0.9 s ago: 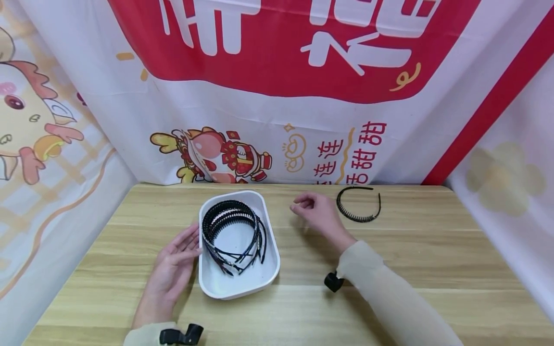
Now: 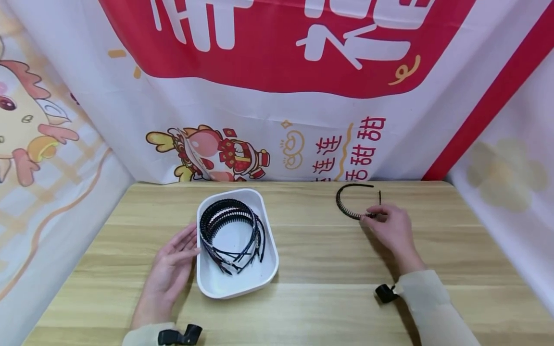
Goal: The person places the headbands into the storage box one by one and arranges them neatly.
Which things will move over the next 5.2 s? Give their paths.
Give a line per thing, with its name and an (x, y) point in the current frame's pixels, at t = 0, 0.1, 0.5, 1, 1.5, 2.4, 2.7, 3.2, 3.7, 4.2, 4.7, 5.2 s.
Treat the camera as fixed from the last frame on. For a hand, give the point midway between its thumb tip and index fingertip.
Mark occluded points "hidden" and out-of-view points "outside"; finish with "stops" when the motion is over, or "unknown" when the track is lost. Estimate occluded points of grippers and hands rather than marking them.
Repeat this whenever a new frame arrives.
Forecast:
black toothed headband: (357, 202) (359, 205) (362, 214) (366, 222) (356, 223) (359, 225) (357, 224) (348, 220) (313, 207) (267, 206) (240, 211) (232, 219)
right hand: (361, 214) (361, 217) (360, 227) (350, 232) (365, 222) (380, 224) (377, 228) (369, 226) (334, 210) (291, 207) (265, 211) (253, 215)

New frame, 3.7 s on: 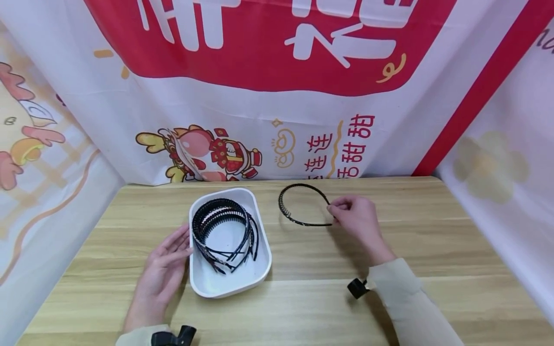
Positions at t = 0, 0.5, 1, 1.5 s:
black toothed headband: (305, 205) (259, 205) (232, 210) (224, 218)
right hand: (326, 207) (283, 205) (257, 210) (245, 214)

